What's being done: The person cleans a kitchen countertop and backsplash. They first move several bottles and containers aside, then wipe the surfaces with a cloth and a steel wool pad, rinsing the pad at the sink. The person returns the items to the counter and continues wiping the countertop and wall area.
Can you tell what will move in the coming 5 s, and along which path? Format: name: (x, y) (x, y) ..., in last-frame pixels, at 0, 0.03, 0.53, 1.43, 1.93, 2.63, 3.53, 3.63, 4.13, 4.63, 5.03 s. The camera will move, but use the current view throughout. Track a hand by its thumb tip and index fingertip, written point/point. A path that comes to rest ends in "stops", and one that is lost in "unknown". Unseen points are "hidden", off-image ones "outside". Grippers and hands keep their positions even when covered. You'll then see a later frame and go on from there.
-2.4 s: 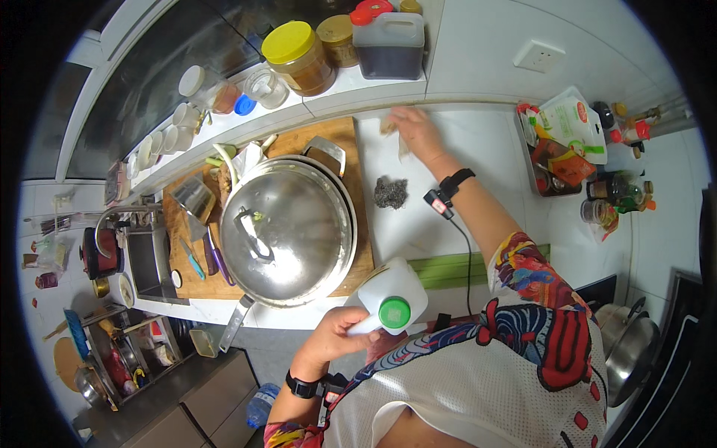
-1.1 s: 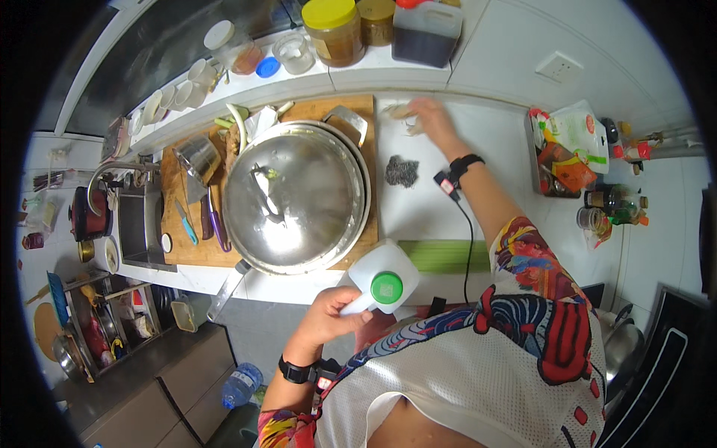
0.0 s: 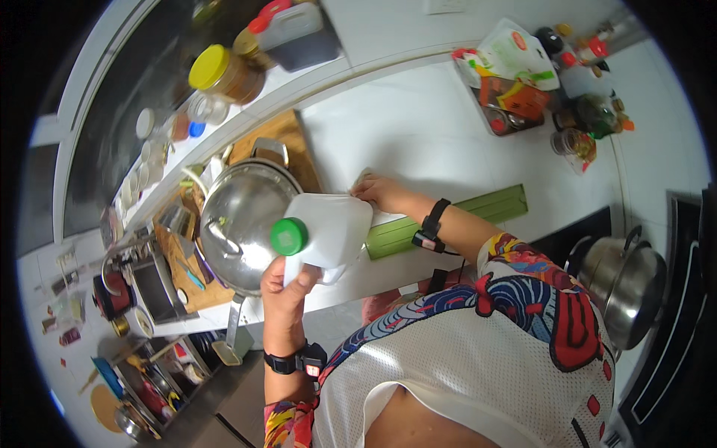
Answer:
white plastic jug with green cap: (327, 233) (327, 228) (395, 142) (449, 63) (449, 63) (449, 63) (543, 73) (546, 89) (542, 145) (537, 149) (530, 150)
beige cleaning cloth: (364, 183) (372, 184) hidden hidden (459, 156) (396, 190) stops
long green ribbed strip: (448, 221) (448, 221) (448, 221) (448, 221) (451, 216) (450, 216) (389, 138) (387, 122) (385, 106) (383, 108) (386, 101)
left hand: (305, 277)/(308, 267) (303, 272)/(307, 263) (376, 135)/(374, 146) (451, 75)/(431, 64) (398, 257)/(399, 220) (409, 257)/(409, 217) (334, 181)/(336, 138) (337, 164)/(337, 124) (334, 135)/(337, 106) (373, 124)/(373, 120) (375, 118)/(376, 112)
right hand: (373, 188)/(357, 189) (379, 194)/(362, 195) (402, 182)/(386, 172) (398, 189)/(384, 180) (472, 170)/(463, 161) (424, 122)/(426, 109) (576, 99)/(575, 90) (575, 119)/(574, 109) (566, 167)/(565, 158) (559, 170)/(559, 160) (549, 171)/(549, 161)

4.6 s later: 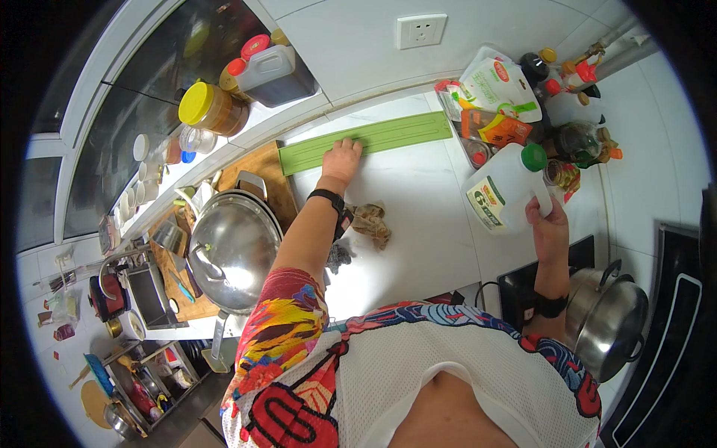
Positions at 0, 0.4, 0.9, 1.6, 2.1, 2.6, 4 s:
white plastic jug with green cap: (506, 188) (501, 189) (496, 195) (545, 176) (539, 174) stops
beige cleaning cloth: (371, 224) (371, 224) (371, 224) (371, 224) (371, 224) (355, 211) (367, 202)
long green ribbed strip: (365, 138) (368, 131) (363, 121) stops
left hand: (353, 155)/(354, 150) (356, 149)/(357, 142) (349, 143)/(351, 131) (369, 207)/(368, 183) (340, 264)/(338, 243) (328, 295)/(331, 281) (335, 297)/(334, 285)
right hand: (531, 209)/(532, 198) (521, 209)/(522, 199) (510, 219)/(511, 211) (538, 179)/(542, 176) (531, 178)/(535, 172) (367, 218)/(362, 210) (369, 140)/(363, 131)

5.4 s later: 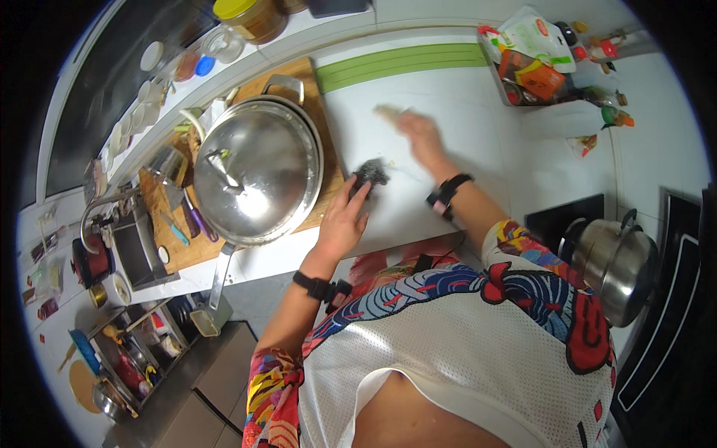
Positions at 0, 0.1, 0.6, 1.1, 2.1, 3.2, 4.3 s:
beige cleaning cloth: (392, 115) (372, 148) (405, 105) (542, 178) (368, 159) (400, 172) (232, 266)
steel wool pad: (371, 175) (371, 173) (374, 183) (342, 220) (294, 275) (320, 311) (248, 354)
left hand: (366, 215)/(368, 185) (371, 197)/(376, 167) (371, 192)/(371, 165) (344, 233)/(341, 205) (297, 284)/(288, 261) (326, 319)/(310, 302) (252, 358)/(238, 348)
right hand: (405, 127)/(401, 126) (392, 154)/(381, 151) (423, 114)/(413, 110) (534, 183)/(537, 171) (373, 154)/(354, 146) (413, 169)/(407, 160) (223, 267)/(220, 263)

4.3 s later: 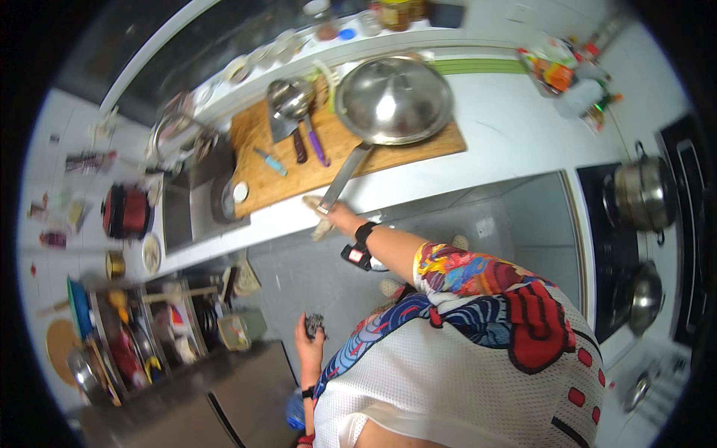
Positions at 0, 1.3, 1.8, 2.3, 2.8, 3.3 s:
beige cleaning cloth: (320, 216) (511, 141) (490, 130) (509, 134) (503, 142) (462, 116)
steel wool pad: (315, 326) (402, 196) (279, 186) (271, 180) (288, 160) (288, 160)
left hand: (319, 331)/(305, 315) (405, 205)/(393, 183) (283, 195)/(254, 184) (278, 183)/(259, 181) (259, 131)/(251, 121) (461, 142)/(476, 102)
right hand: (316, 207)/(311, 206) (517, 140)/(506, 126) (495, 125)/(484, 117) (518, 130)/(507, 119) (516, 137)/(504, 127) (466, 104)/(458, 98)

